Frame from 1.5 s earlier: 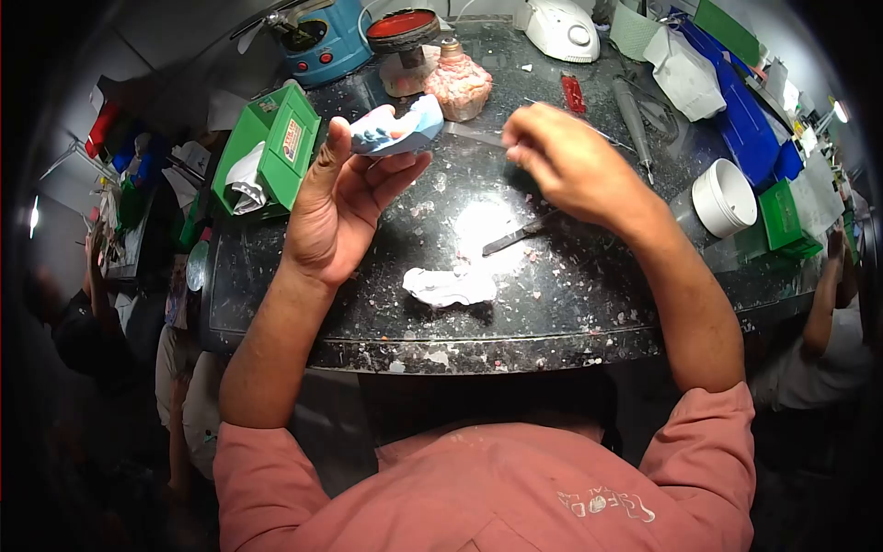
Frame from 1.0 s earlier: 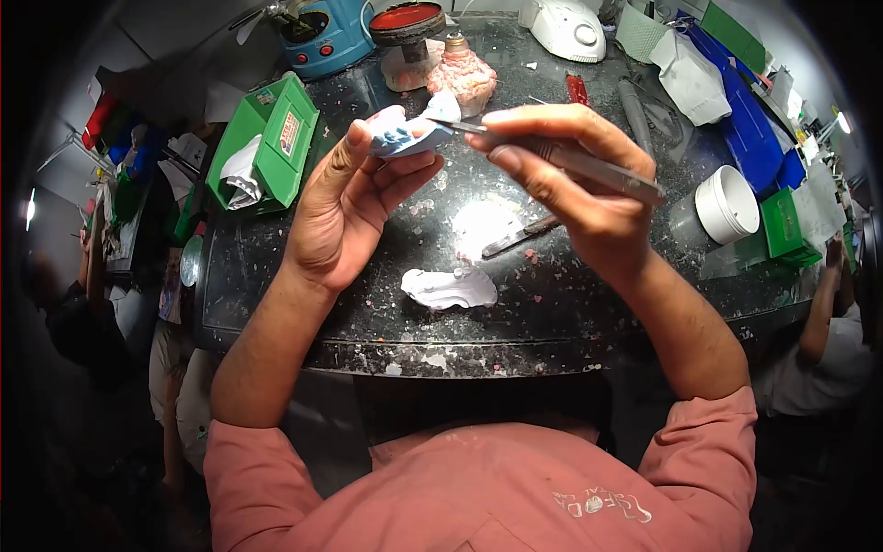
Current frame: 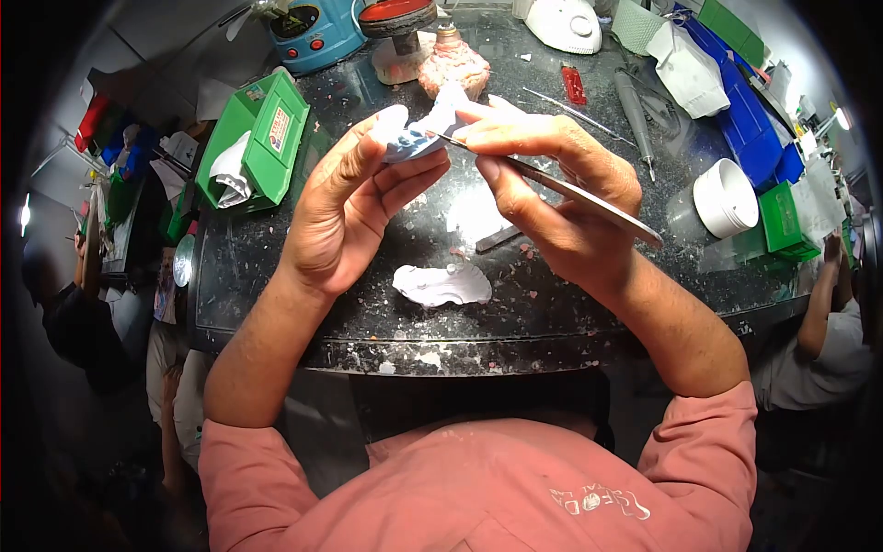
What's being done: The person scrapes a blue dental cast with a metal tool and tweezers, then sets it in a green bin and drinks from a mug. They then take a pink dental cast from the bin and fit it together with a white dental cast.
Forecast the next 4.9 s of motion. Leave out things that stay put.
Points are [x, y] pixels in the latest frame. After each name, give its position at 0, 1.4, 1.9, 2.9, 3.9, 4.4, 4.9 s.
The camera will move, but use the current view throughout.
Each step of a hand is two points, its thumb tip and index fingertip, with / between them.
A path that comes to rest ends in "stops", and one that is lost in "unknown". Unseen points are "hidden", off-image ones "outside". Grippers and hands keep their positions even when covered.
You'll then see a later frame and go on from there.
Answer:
blue dental cast: [421, 132] [414, 142] [414, 149] [414, 154] [417, 165] [419, 170] [419, 177]
steel scalpel: [549, 185] [553, 196] [560, 178] [550, 189] [559, 189] [563, 197] [566, 205]
left hand: [358, 134]/[407, 118] [345, 126]/[400, 124] [349, 123]/[398, 129] [362, 125]/[405, 137] [362, 127]/[412, 131] stops
right hand: [486, 173]/[482, 145] [488, 183]/[475, 158] [497, 173]/[489, 147] [480, 185]/[477, 159] [485, 196]/[483, 170] [487, 204]/[480, 180] [487, 216]/[481, 190]

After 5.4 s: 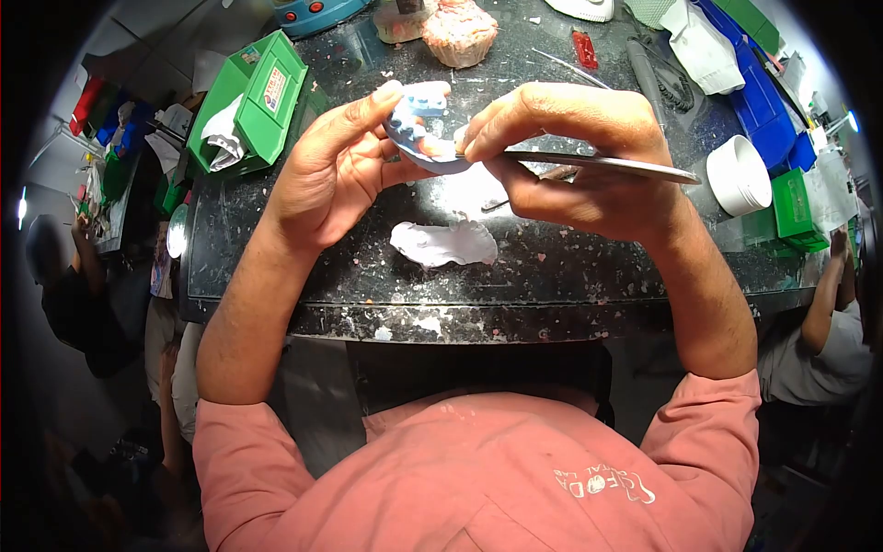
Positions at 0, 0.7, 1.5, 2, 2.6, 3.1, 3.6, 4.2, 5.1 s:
blue dental cast: [421, 132] [422, 136] [425, 151] [429, 170] [426, 154] [409, 114] [412, 108] [411, 105] [412, 97]
steel scalpel: [579, 161] [582, 166] [588, 178] [593, 190] [601, 181] [592, 149] [587, 148] [584, 143] [578, 139]
left hand: [368, 90]/[425, 94] [367, 99]/[425, 95] [375, 101]/[432, 109] [396, 113]/[457, 122] [372, 108]/[440, 103] [355, 84]/[412, 62] [359, 90]/[401, 52] [358, 88]/[396, 51] [359, 87]/[390, 46]
right hand: [494, 172]/[488, 143] [501, 174]/[494, 153] [507, 186]/[499, 173] [519, 198]/[503, 196] [528, 179]/[515, 183] [516, 147]/[518, 140] [521, 137]/[511, 135] [525, 136]/[504, 133] [513, 134]/[505, 119]

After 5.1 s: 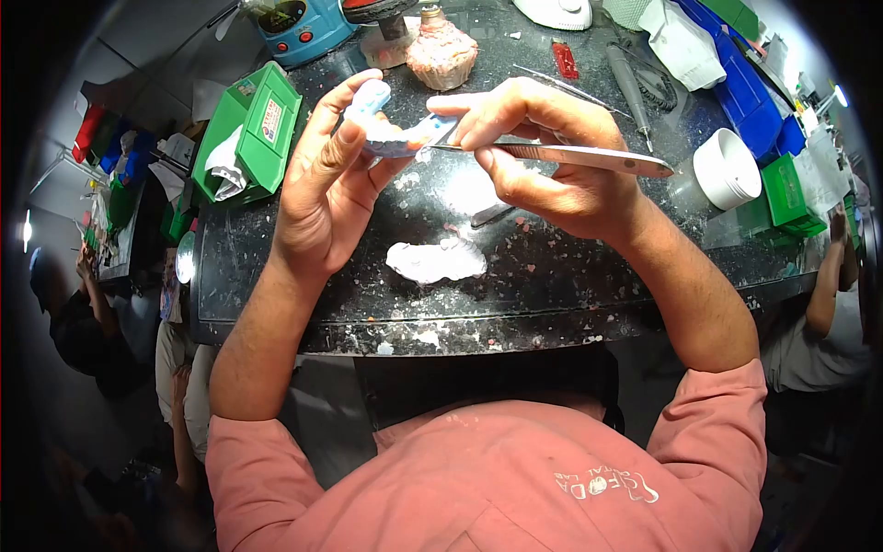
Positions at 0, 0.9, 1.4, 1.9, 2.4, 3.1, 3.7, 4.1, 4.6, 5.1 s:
blue dental cast: [395, 127] [398, 115] [404, 118] [412, 126] [411, 129] [406, 125] [412, 135] [419, 146] [415, 155] [416, 158]
steel scalpel: [549, 153] [552, 148] [552, 143] [543, 170] [543, 174] [545, 184] [556, 145] [546, 158] [529, 180] [527, 189]
small pink wax piece: hidden hidden hidden hidden hidden hidden hidden [449, 121] [413, 128] [417, 133]
left hand: [344, 122]/[373, 78] [420, 167]/[366, 74] [429, 176]/[377, 74] [434, 186]/[387, 81] [433, 189]/[385, 83] [429, 180]/[379, 79] [439, 196]/[383, 101] [465, 198]/[370, 84] [459, 201]/[419, 92] [456, 195]/[412, 95]
right hand: [488, 155]/[479, 142] [484, 143]/[484, 118] [480, 143]/[480, 117] [486, 158]/[485, 126] [491, 159]/[488, 140] [494, 156]/[490, 142] [481, 136]/[492, 116] [480, 142]/[480, 115] [456, 163]/[458, 142] [449, 170]/[459, 151]

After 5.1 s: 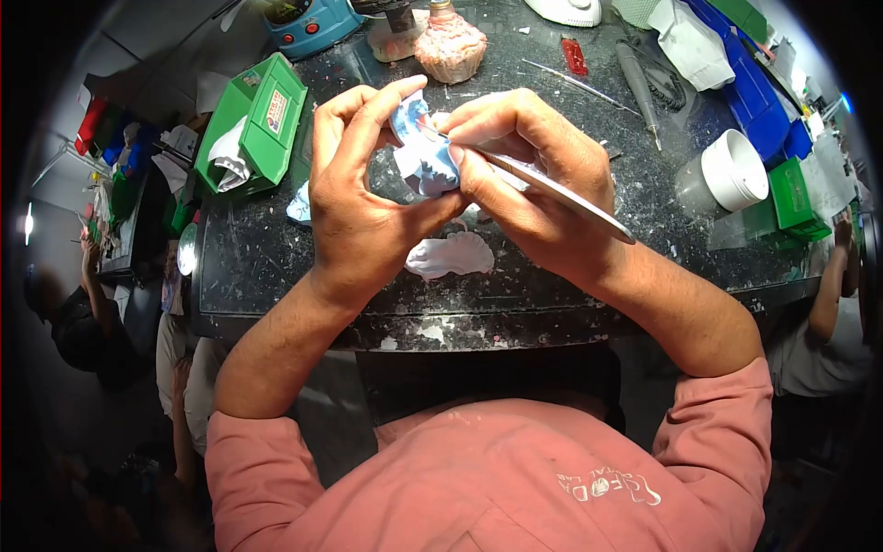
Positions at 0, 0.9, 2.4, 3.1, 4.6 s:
blue dental cast: [425, 149] [423, 147] [418, 148] [418, 147] [406, 146]
steel scalpel: [538, 184] [540, 193] [555, 192] [558, 175] [544, 219]
left hand: [465, 188]/[422, 85] [464, 190]/[424, 87] [462, 198]/[426, 78] [461, 200]/[425, 72] [463, 209]/[408, 85]
right hand: [458, 162]/[469, 143] [465, 167]/[479, 150] [500, 170]/[496, 157] [475, 168]/[485, 147] [482, 191]/[476, 163]

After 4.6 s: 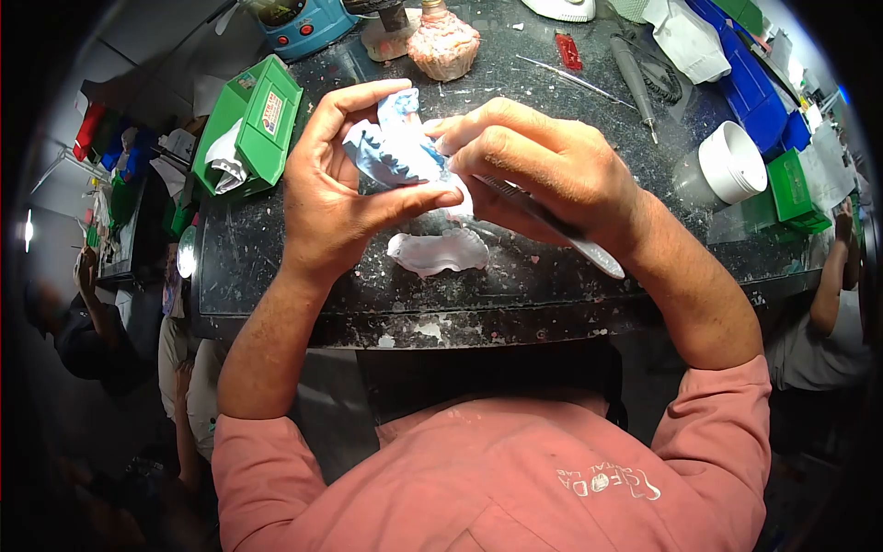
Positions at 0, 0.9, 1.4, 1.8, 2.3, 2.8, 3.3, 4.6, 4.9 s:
blue dental cast: [397, 144] [392, 134] [416, 144] [430, 156] [428, 156] [428, 158] [429, 158] [440, 159] [412, 117]
steel scalpel: [538, 214] [504, 182] [484, 165] stops
small pink wax piece: [418, 124] [396, 110] [416, 117] [431, 122] [427, 126] [427, 127] [428, 126] [445, 100] [482, 78]
left hand: [456, 205]/[399, 83] [441, 167]/[383, 68] [468, 179]/[392, 87] [484, 194]/[411, 97] [479, 194]/[418, 106] [483, 195]/[421, 108] [484, 194]/[420, 108] [489, 192]/[420, 107] [441, 143]/[409, 71]
right hand: [475, 187]/[467, 158] [500, 109]/[491, 98] [474, 119]/[485, 106] [445, 134]/[446, 118] [440, 134]/[451, 120] [438, 136]/[446, 117] [438, 135]/[451, 119] [460, 115]/[465, 95] [487, 94]/[489, 75]

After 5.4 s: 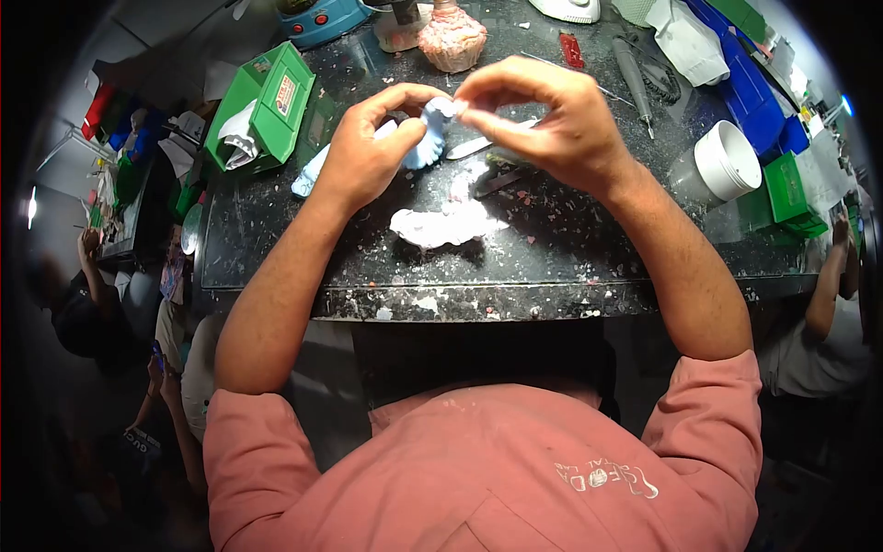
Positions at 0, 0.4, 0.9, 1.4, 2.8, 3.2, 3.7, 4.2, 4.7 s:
steel scalpel: [476, 145] [476, 145] [476, 145] [508, 123] [527, 26] [526, 62] [519, 55] stops
white dental cast: [440, 225] [440, 225] [428, 184] [439, 81] [421, 92] [416, 100] stops
small pink wax piece: [455, 109] [439, 143] hidden hidden hidden hidden hidden hidden hidden
left hand: [424, 125]/[442, 101] [372, 113]/[375, 48] [415, 215]/[391, 170] [403, 89]/[405, 56] [405, 94]/[403, 51] [407, 108]/[402, 64] stops
right hand: [470, 115]/[469, 100] [452, 152]/[456, 141] [492, 132]/[494, 107] [530, 130]/[529, 117] [521, 90]/[525, 64] [512, 110]/[515, 90] [511, 106]/[514, 90] stops

